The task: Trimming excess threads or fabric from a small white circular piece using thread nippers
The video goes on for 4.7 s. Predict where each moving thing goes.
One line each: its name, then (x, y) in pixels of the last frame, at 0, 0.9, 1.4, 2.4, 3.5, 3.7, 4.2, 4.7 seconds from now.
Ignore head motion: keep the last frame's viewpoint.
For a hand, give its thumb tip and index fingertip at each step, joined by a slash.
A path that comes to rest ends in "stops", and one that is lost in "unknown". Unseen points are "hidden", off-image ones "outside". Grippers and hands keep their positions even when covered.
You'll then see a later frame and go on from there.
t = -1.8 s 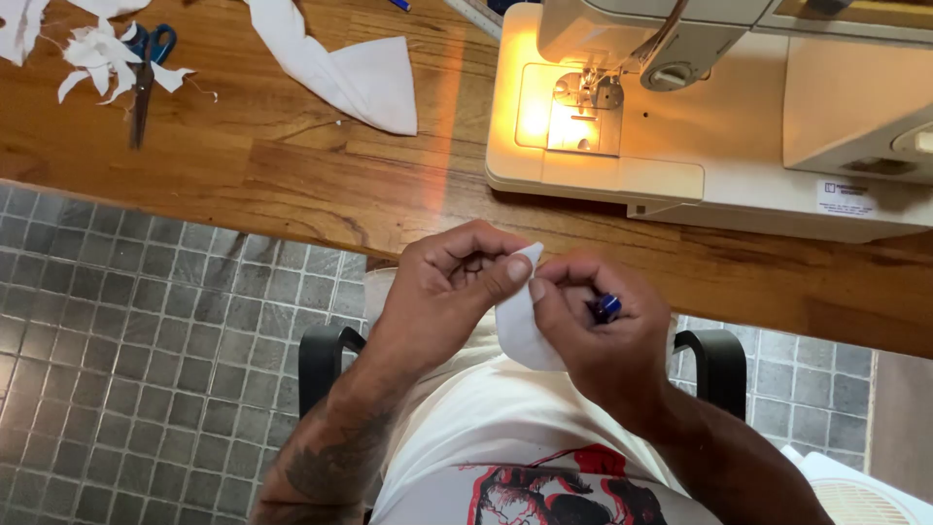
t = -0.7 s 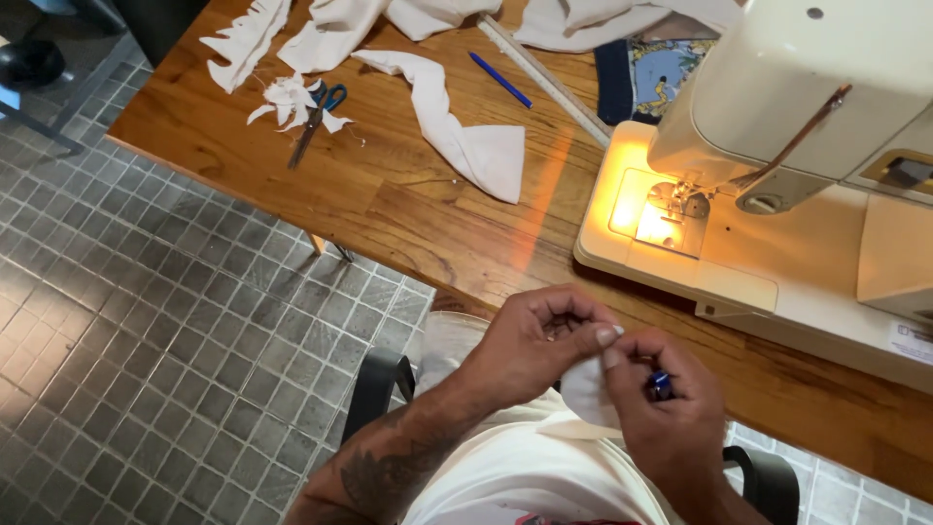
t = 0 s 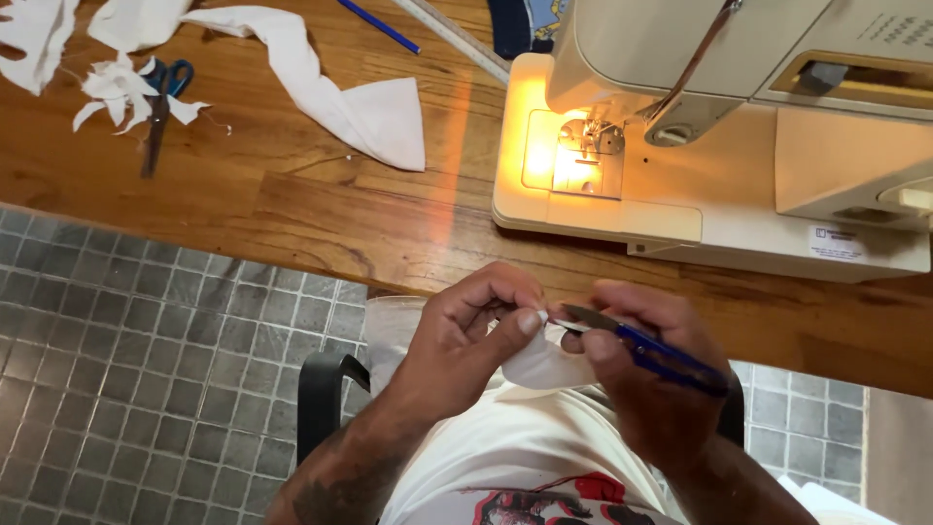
small white fabric piece: (542, 362) (533, 357) (531, 375) (541, 377) (512, 389) (518, 378) (540, 371) (533, 364)
blue thread nippers: (641, 347) (631, 353) (612, 391) (652, 352) (606, 405) (582, 397) (640, 331) (623, 326)
left hand: (533, 316)/(535, 314) (534, 329)/(530, 338) (541, 324)/(540, 336) (541, 339)/(537, 348) (525, 327)/(530, 338) (522, 315)/(524, 321) (519, 319)/(519, 313) (515, 321)/(519, 324)
right hand: (593, 334)/(600, 290) (576, 350)/(569, 330) (580, 364)/(586, 350) (593, 353)/(576, 337) (560, 381)/(560, 373) (536, 379)/(546, 356) (579, 314)/(567, 270) (581, 328)/(566, 337)

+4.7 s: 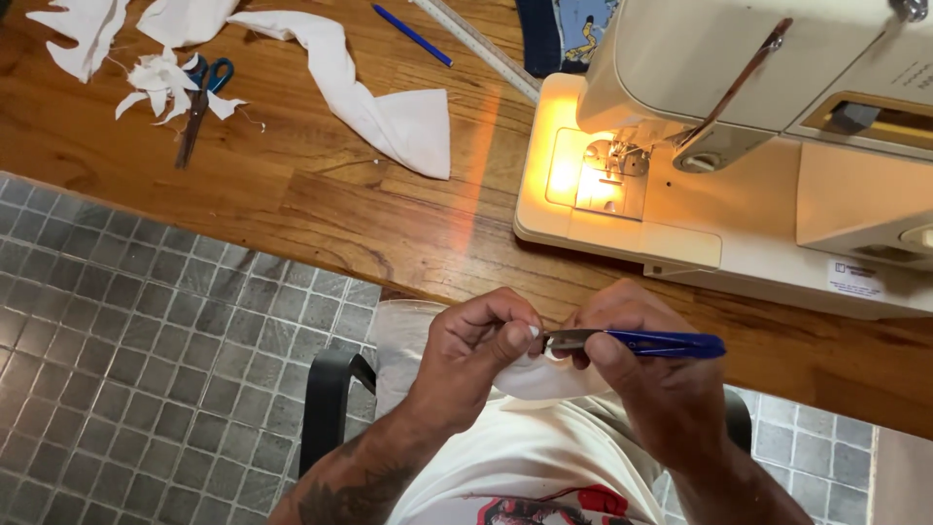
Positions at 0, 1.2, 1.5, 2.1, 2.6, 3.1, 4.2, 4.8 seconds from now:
small white fabric piece: (542, 375) (526, 379) (515, 377) (528, 373) (522, 373) (525, 377) (529, 370) (536, 367)
blue thread nippers: (636, 343) (597, 313) (580, 321) (628, 375) (598, 411) (597, 324) (615, 408) (664, 386)
left hand: (527, 331)/(531, 333) (528, 351)/(531, 350) (523, 339)/(525, 332) (524, 335)/(531, 331) (530, 340)/(533, 334) (532, 351)/(537, 346) (536, 346)/(536, 339) (527, 333)/(526, 327)
right hand: (594, 341)/(578, 349) (571, 328)/(549, 354) (570, 324)/(542, 349) (584, 363)/(566, 347) (564, 382)/(560, 359) (581, 330)/(562, 361) (577, 379)/(565, 361) (623, 375)/(589, 359)

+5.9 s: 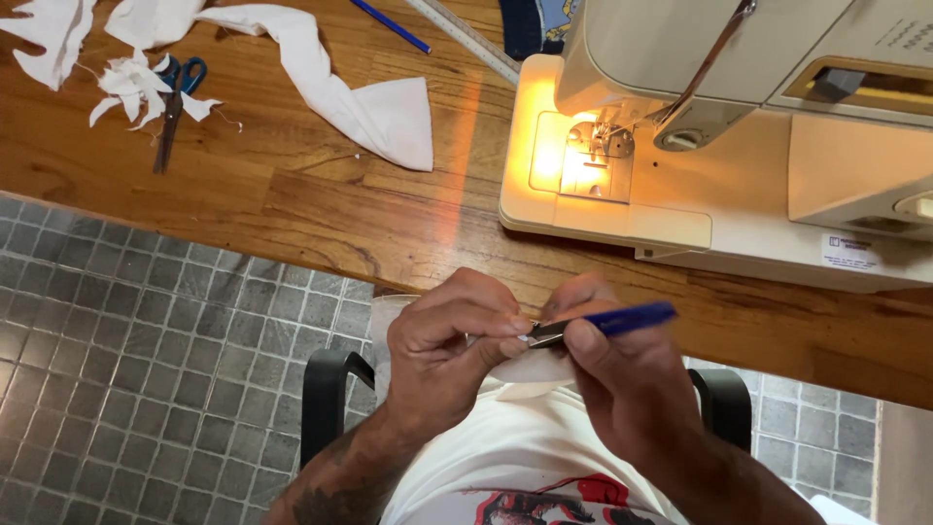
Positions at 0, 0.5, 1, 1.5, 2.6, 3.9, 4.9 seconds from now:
blue thread nippers: (601, 324) (576, 308) (632, 357) (629, 359) (624, 323) (582, 299) (625, 382)
left hand: (523, 340)/(519, 332) (523, 335)/(524, 327) (520, 330)/(519, 326) (522, 330)/(522, 326) (516, 314)/(523, 310) (527, 320)/(526, 317) (523, 332)/(525, 322)
right hand: (579, 331)/(557, 334) (568, 313)/(533, 312) (590, 351)/(564, 344) (587, 352)/(563, 341) (582, 322)/(558, 322) (572, 302)/(549, 320) (584, 360)/(555, 340)

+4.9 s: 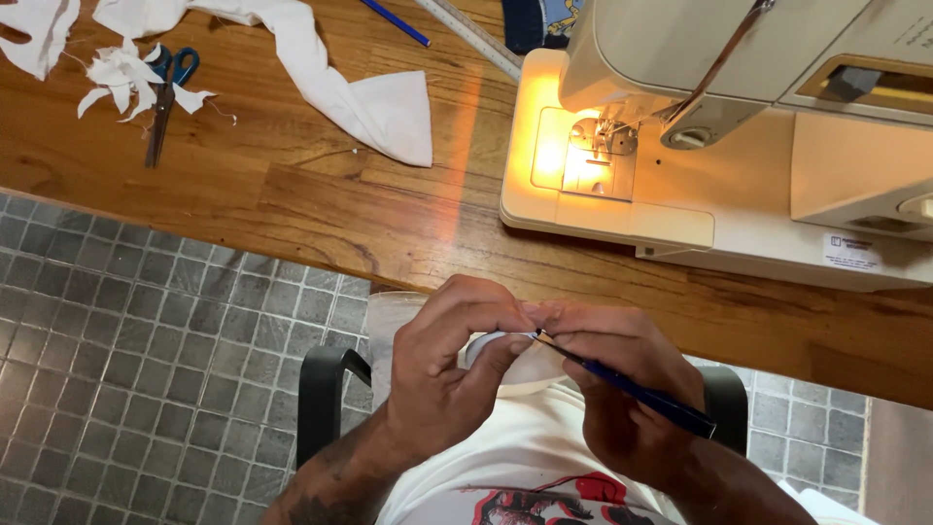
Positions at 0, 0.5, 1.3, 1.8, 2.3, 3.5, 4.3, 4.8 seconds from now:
blue thread nippers: (627, 385) (558, 402) (634, 352) (637, 348) (552, 402) (621, 312) (554, 285) (590, 289)
left hand: (523, 334)/(526, 324) (534, 328)/(532, 328) (521, 323)/(524, 320) (524, 325)/(526, 326) (526, 324)/(526, 320) (517, 330)/(517, 334) (538, 363)/(539, 368) (528, 346)/(529, 348)
right hand: (586, 363)/(556, 342) (575, 356)/(565, 341) (587, 343)/(569, 327) (591, 345)/(575, 334) (560, 353)/(549, 336) (577, 329)/(564, 315) (538, 321)/(544, 331) (556, 318)/(538, 315)

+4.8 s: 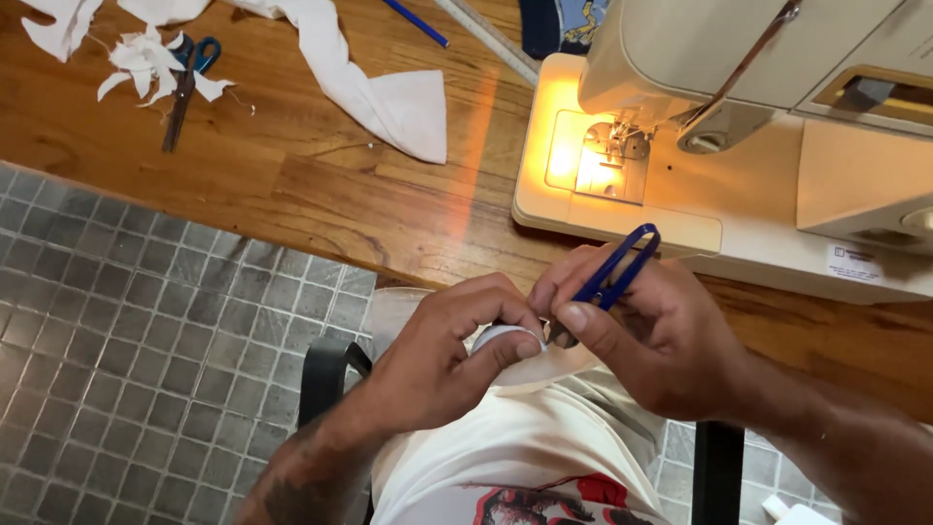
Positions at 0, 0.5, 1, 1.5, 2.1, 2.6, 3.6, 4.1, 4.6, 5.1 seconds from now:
small white fabric piece: (531, 365) (531, 366) (532, 369) (530, 348) (533, 353) (553, 370) (565, 359) (547, 354) (546, 348) (537, 357)
blue thread nippers: (604, 284) (601, 298) (563, 292) (590, 288) (609, 353) (650, 352) (652, 348) (627, 359) (628, 386) (668, 377)
left hand: (539, 339)/(539, 342) (542, 343)/(539, 345) (558, 367)/(548, 360) (531, 308)/(535, 278) (521, 318)/(519, 271) (559, 330)/(557, 305) (572, 330)/(554, 279) (544, 285)/(539, 269) (554, 316)/(550, 280) (524, 307)/(523, 283)
right hand: (570, 311)/(550, 308) (566, 327)/(546, 328) (547, 326)/(561, 342) (565, 304)/(543, 281) (528, 333)/(540, 302) (591, 301)/(585, 320) (574, 317)/(570, 310) (555, 342)/(565, 330) (563, 362)/(572, 320) (625, 339)/(608, 339)

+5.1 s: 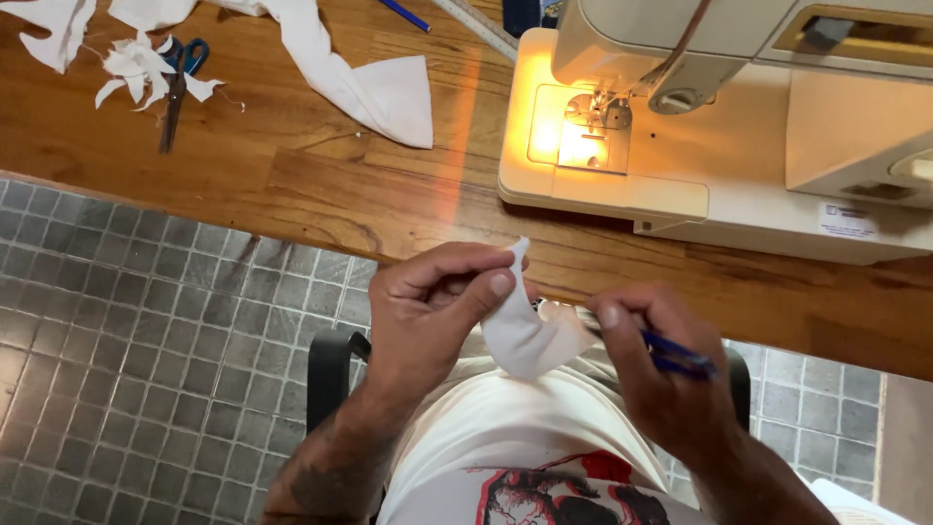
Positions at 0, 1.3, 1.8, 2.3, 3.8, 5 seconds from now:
small white fabric piece: (522, 330) (502, 325) (504, 321) (508, 324) (506, 311) (523, 333)
blue thread nippers: (656, 344) (562, 332) (534, 313) (533, 315) (529, 301) (585, 293)
left hand: (507, 282)/(505, 258) (488, 287)/(498, 281) (491, 291)/(494, 281) (497, 292)/(497, 283) (507, 287)/(501, 274) (528, 314)/(513, 297)
right hand: (611, 309)/(596, 311) (535, 328)/(530, 316) (556, 305)/(532, 338) (555, 309)/(530, 342) (544, 308)/(527, 337) (535, 297)/(543, 314)

